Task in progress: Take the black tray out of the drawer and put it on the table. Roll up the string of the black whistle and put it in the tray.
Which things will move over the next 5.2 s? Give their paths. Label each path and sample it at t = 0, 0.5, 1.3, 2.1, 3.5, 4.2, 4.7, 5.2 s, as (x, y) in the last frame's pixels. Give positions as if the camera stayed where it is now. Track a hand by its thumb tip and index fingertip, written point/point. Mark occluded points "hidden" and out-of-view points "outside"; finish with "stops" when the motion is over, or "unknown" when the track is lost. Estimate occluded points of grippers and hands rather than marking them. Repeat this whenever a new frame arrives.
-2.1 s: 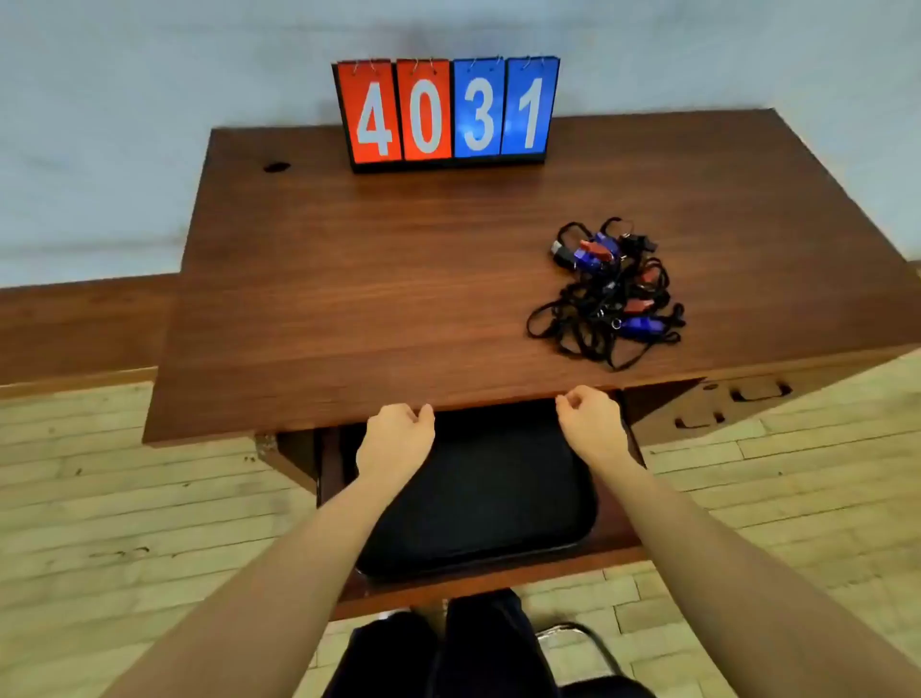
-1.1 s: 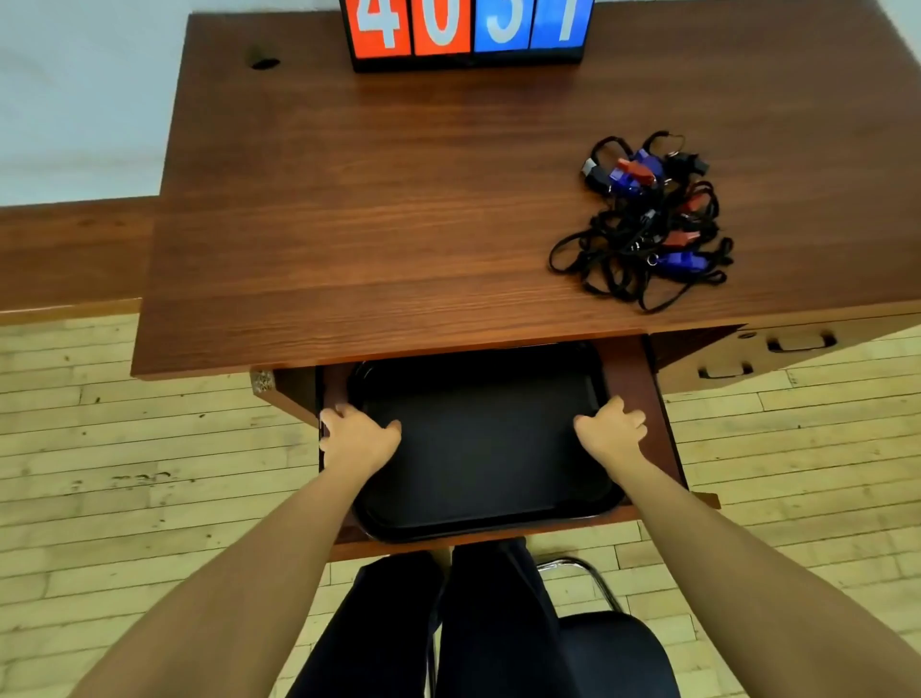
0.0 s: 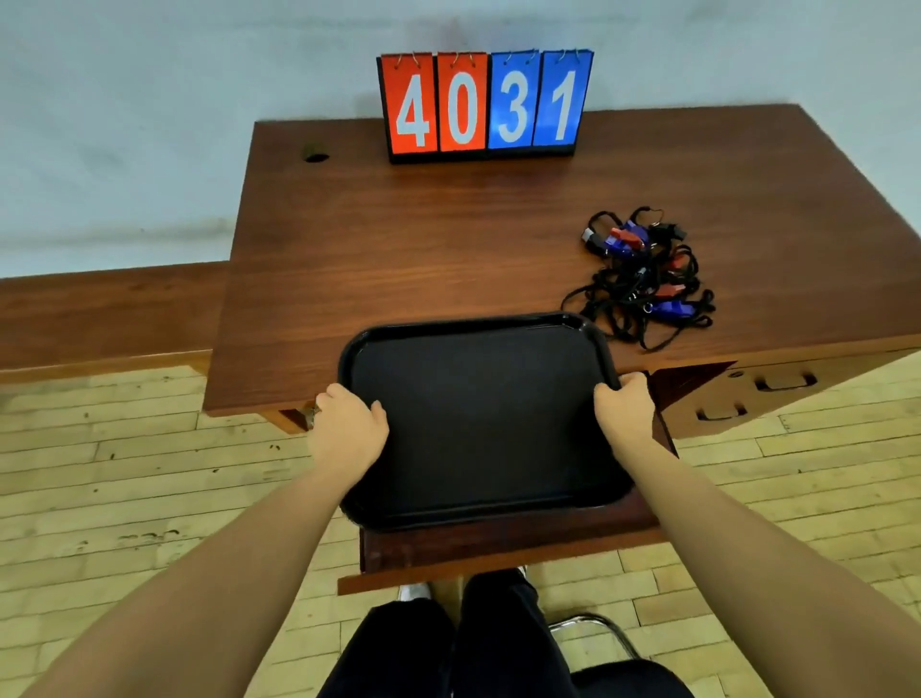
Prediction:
black plastic tray: (485, 417) (462, 334) (473, 299) stops
black whistle with string: (593, 242) (593, 242) (593, 242) (593, 242) (541, 209) (536, 194) (506, 179) (514, 186)
left hand: (375, 402)/(340, 403) (366, 327)/(314, 303) (391, 299)/(352, 271) (568, 254)/(565, 256) (530, 213)/(533, 208) (522, 207)/(529, 205) (502, 204)/(514, 201) (510, 214)/(513, 202)
right hand: (602, 386)/(614, 384) (551, 315)/(570, 304) (561, 289)/(576, 276) (636, 245)/(624, 248) (549, 211)/(549, 192) (575, 188)/(560, 180) (543, 195)/(534, 203) (530, 214)/(523, 212)

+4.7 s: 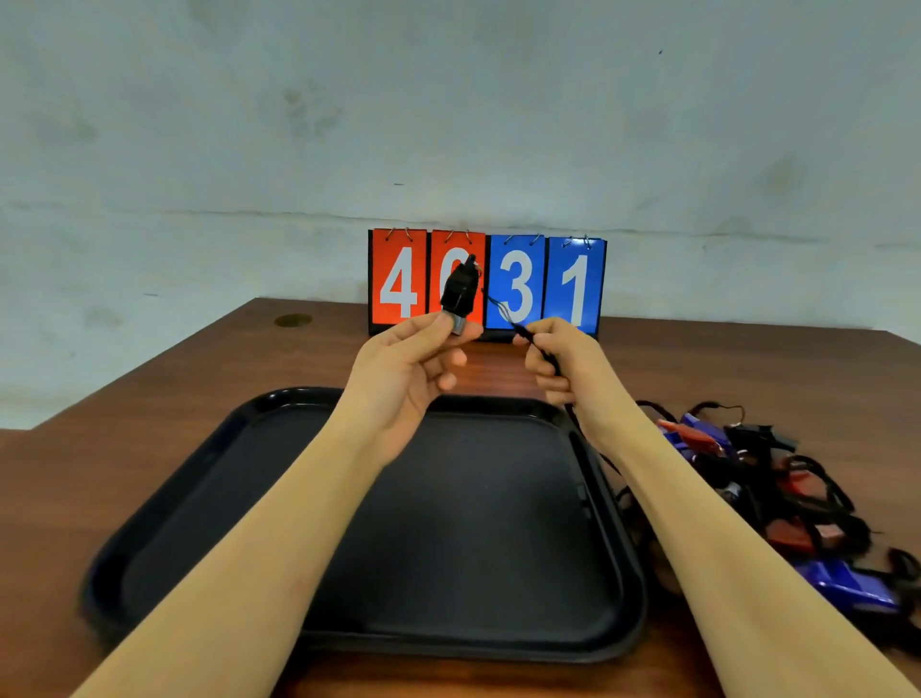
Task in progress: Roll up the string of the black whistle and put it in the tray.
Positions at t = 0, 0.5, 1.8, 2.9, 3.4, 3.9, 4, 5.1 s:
black whistle with string: (460, 292) (474, 304) (530, 373) (495, 374) (517, 392) (491, 342) (475, 338) (487, 360)
left hand: (448, 320)/(467, 316) (461, 335)/(470, 324) (498, 386)/(497, 365) (478, 372)/(479, 357) (494, 390)/(500, 375) (468, 358)/(464, 345) (454, 349)/(449, 336) (464, 357)/(468, 345)
right hand: (530, 335)/(516, 346) (509, 362)/(499, 358) (521, 356)/(513, 347) (502, 347)/(494, 336) (513, 348)/(512, 348) (495, 369)/(484, 375) (482, 374)/(469, 378) (489, 326)/(482, 313)

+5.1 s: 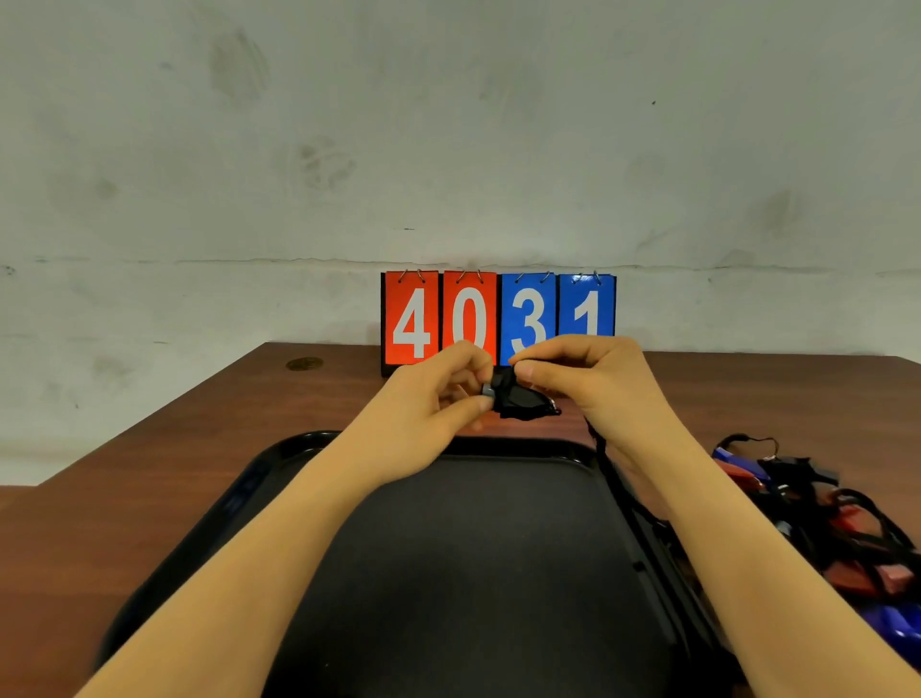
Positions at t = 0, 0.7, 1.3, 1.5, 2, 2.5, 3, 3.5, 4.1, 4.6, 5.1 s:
black whistle with string: (518, 397) (484, 367) (499, 397) (508, 407) (519, 395) (482, 379) (494, 400) (512, 412) (494, 375) (493, 386) (492, 394)
left hand: (493, 395)/(498, 383) (464, 369)/(461, 361) (477, 397)/(479, 383) (483, 405)/(487, 394) (490, 400)/(495, 386) (461, 382)/(459, 376) (467, 398)/(472, 383) (486, 409)/(495, 396) (475, 383)/(472, 377) (477, 369)/(472, 386) (493, 400)/(500, 363)
right hand: (518, 362)/(512, 349) (487, 402)/(473, 411) (517, 369)/(503, 361) (519, 374)/(506, 366) (528, 377)/(519, 376) (497, 407)/(486, 406) (514, 382)/(502, 378) (521, 382)/(516, 379) (515, 385)/(507, 370) (504, 386)/(499, 378) (502, 395)/(505, 385)

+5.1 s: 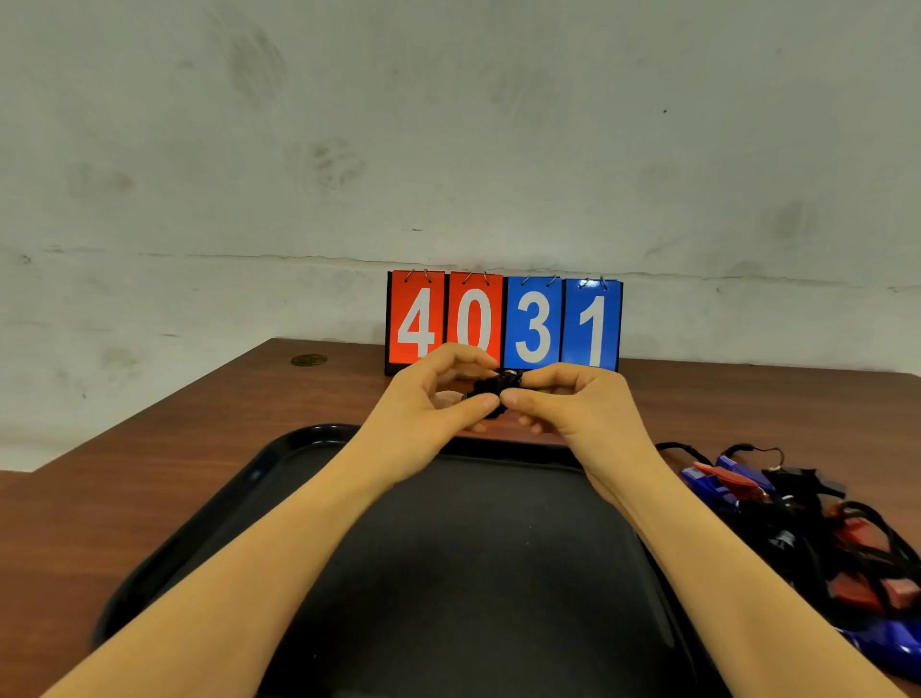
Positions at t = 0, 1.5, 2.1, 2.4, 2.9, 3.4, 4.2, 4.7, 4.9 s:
left hand: (494, 396)/(503, 359) (495, 386)/(502, 373) (505, 401)/(508, 374) (502, 395)/(506, 374) (505, 399)/(511, 372) (512, 402)/(510, 375) stops

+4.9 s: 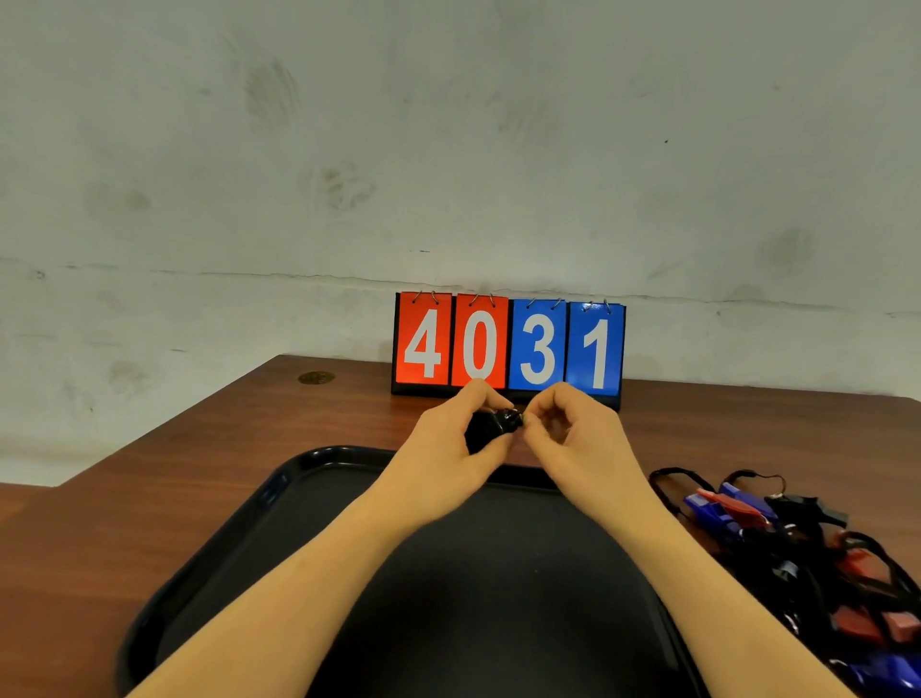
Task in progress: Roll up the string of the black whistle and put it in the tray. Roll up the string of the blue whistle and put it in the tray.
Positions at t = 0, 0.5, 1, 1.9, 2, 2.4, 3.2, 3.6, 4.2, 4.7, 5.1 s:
black whistle with string: (489, 426) (466, 421) (338, 453) (348, 471) (351, 469) (351, 478) stops
blue whistle with string: (711, 515) (711, 515) (711, 515) (711, 515) (711, 515) (711, 515) (711, 515) (694, 503) (662, 504) (628, 505) (535, 488)
left hand: (518, 432)/(521, 411) (489, 428)/(494, 408) (347, 463)/(351, 427) (354, 478)/(353, 448) (356, 480)/(355, 443) (362, 477)/(364, 446) (654, 540)/(659, 542) (658, 485)/(671, 482) (671, 486)/(672, 487) (616, 403)/(619, 399) (540, 408)/(550, 395)
right hand: (520, 417)/(520, 419) (491, 420)/(493, 417) (376, 454)/(371, 455) (388, 470)/(381, 473) (393, 465)/(384, 466) (435, 472)/(422, 472) (729, 515)/(703, 503) (694, 521)/(702, 523) (685, 486)/(679, 484) (616, 462)/(611, 455) (575, 411)/(565, 420)

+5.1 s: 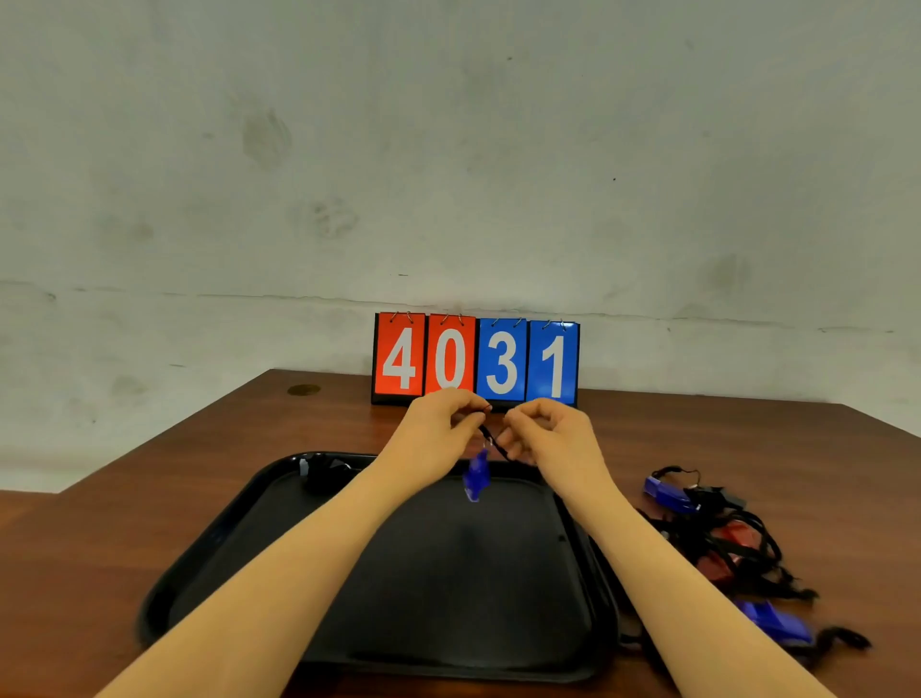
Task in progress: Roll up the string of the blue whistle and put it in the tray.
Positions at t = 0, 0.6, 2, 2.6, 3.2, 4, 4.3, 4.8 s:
blue whistle with string: (476, 476) (464, 462) (445, 414) (467, 415) (457, 437) (502, 470) (499, 442) (467, 423)
left hand: (481, 411)/(492, 400) (497, 473)/(480, 444) (427, 414)/(439, 385) (447, 428)/(447, 413) (454, 441)/(455, 427) (476, 467)/(484, 451) (474, 452)/(476, 432) (448, 433)/(445, 423)
right hand: (509, 412)/(501, 420) (493, 400)/(486, 402) (546, 407)/(544, 397) (545, 409)/(546, 407) (458, 452)/(451, 444) (494, 436)/(490, 425) (498, 438)/(487, 433) (468, 454)/(463, 466)

